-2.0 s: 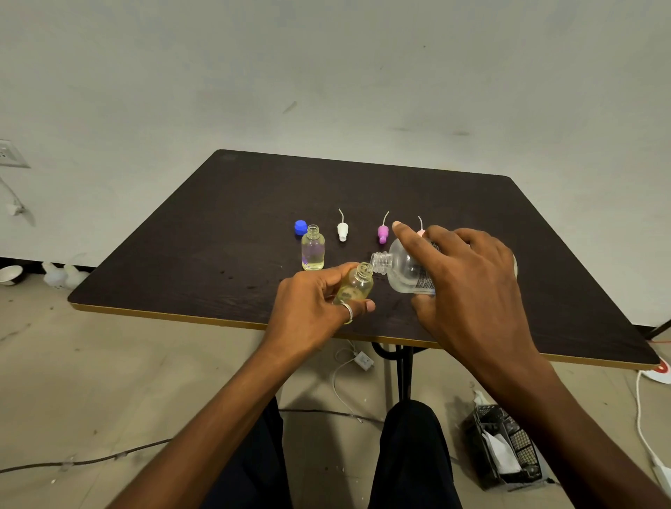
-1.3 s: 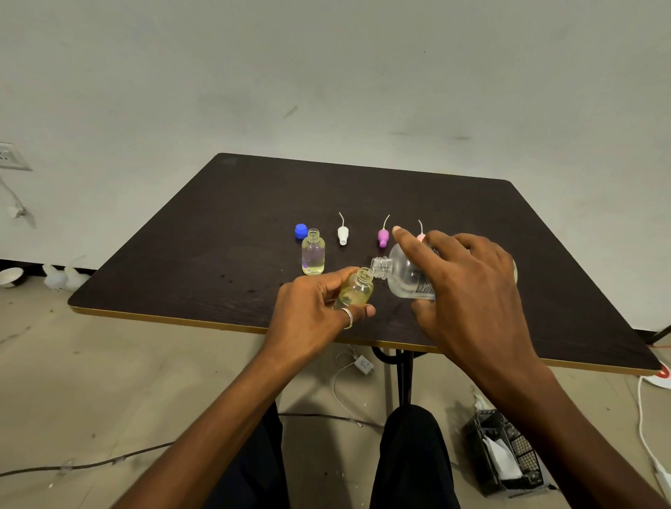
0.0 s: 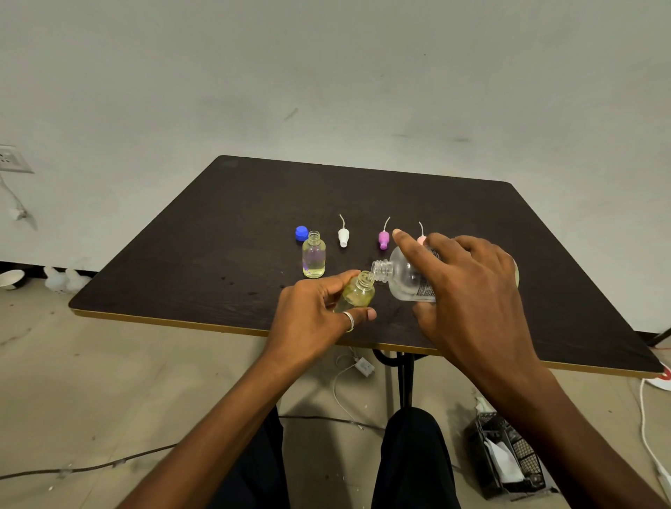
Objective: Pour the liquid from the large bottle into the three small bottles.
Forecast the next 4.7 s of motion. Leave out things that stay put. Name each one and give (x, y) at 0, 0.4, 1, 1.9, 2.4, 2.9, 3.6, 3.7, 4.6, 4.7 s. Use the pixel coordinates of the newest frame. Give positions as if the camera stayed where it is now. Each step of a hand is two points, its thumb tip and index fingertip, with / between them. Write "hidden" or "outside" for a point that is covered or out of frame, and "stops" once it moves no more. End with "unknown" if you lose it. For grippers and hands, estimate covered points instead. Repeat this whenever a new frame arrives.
large clear bottle with blue label: (440, 275) (440, 276) (441, 276) (440, 276) (440, 275) (430, 280) (462, 260) (477, 252) (502, 243) (501, 245)
small yellow-tinted bottle: (354, 296) (354, 297) (354, 296) (354, 297) (354, 297) (357, 296) (354, 279) (360, 272) (369, 257) (369, 257)
left hand: (374, 313)/(363, 273) (373, 313)/(362, 272) (375, 313)/(361, 271) (374, 314)/(361, 272) (375, 314)/(363, 273) (377, 308)/(366, 267) (374, 284)/(357, 256) (378, 278)/(363, 253) (393, 268)/(358, 233) (410, 271)/(383, 232)
right hand: (415, 308)/(410, 237) (417, 307)/(411, 237) (417, 308)/(410, 237) (417, 308)/(410, 238) (416, 310)/(410, 239) (406, 310)/(411, 233) (432, 265)/(467, 199) (445, 255)/(482, 192) (469, 244)/(506, 183) (469, 244)/(504, 185)

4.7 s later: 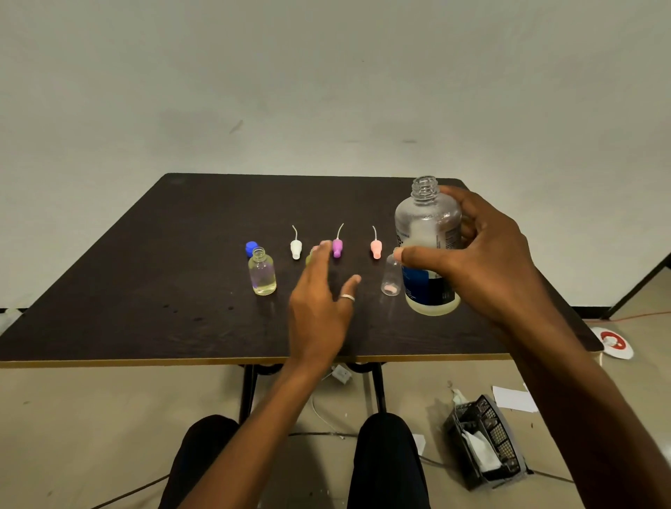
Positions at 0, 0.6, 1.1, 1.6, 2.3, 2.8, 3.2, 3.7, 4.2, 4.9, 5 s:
large clear bottle with blue label: (429, 250) (435, 252) (418, 264) (364, 293) (359, 295) (364, 290) stops
small clear bottle with pinkish base: (391, 275) (374, 280) (359, 284) (293, 313) (283, 316) (280, 315) (282, 315) (281, 316) (287, 319) (280, 317) (279, 318)
left hand: (356, 280)/(325, 244) (397, 275)/(400, 280) (378, 291)/(352, 261) (322, 329)/(296, 283) (315, 332)/(289, 287) (316, 334)/(292, 290) (314, 334)/(293, 290) (314, 334)/(293, 291) (322, 334)/(295, 294) (312, 335)/(289, 294) (310, 336)/(288, 294)
right hand: (397, 252)/(427, 190) (410, 253)/(438, 191) (388, 273)/(416, 204) (339, 315)/(347, 236) (337, 321)/(340, 243) (349, 325)/(348, 244) (351, 323)/(344, 244) (354, 322)/(345, 247) (359, 319)/(346, 244) (353, 322)/(341, 246) (353, 324)/(341, 247)

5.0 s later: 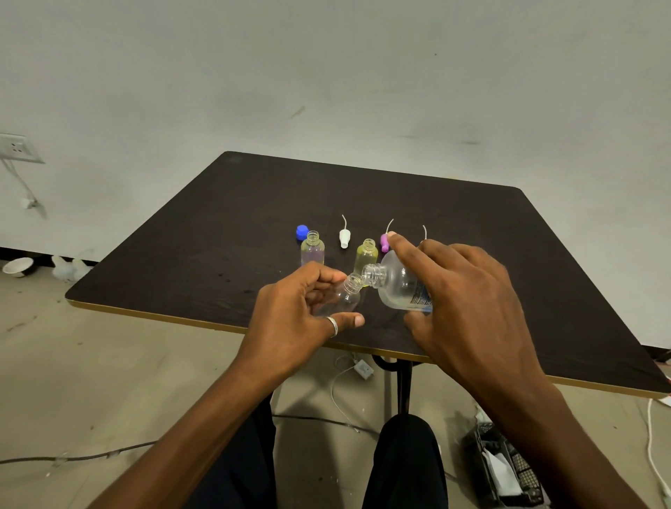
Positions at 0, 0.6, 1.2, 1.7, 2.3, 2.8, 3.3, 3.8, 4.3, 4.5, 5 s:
right hand: (404, 318)/(405, 240) (404, 316)/(405, 239) (407, 313)/(405, 237) (409, 312)/(404, 237) (410, 313)/(405, 236) (414, 311)/(406, 238) stops

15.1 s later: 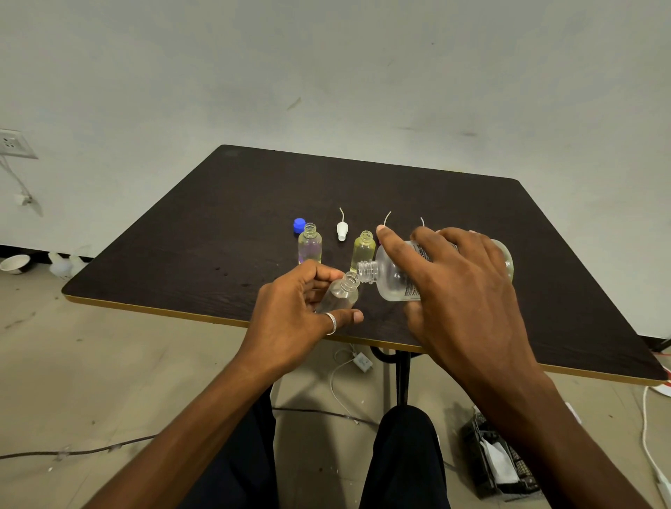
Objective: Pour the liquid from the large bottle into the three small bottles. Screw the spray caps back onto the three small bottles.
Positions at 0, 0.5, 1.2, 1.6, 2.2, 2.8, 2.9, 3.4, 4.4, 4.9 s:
large clear bottle with blue label: (433, 269) (432, 269) (409, 284) (454, 265) (505, 253) stops
small clear bottle with pinkish base: (338, 297) (338, 298) (341, 297) (362, 281) (411, 258) (419, 255) (420, 257) (420, 261) stops
left hand: (366, 319)/(346, 278) (363, 319)/(343, 281) (366, 313)/(345, 272) (386, 293)/(366, 257) (431, 264)/(414, 237) (437, 262)/(427, 239) (438, 264)/(426, 240) (438, 268)/(422, 243) (427, 273)/(401, 241) (327, 247)/(284, 217)
right hand: (412, 303)/(398, 232) (415, 303)/(396, 232) (386, 307)/(394, 227) (429, 269)/(462, 217) (481, 247)/(525, 227) (479, 258)/(542, 231) (483, 254)/(559, 224) (495, 230)/(556, 195) (474, 236)/(502, 208) (359, 189)/(364, 186)

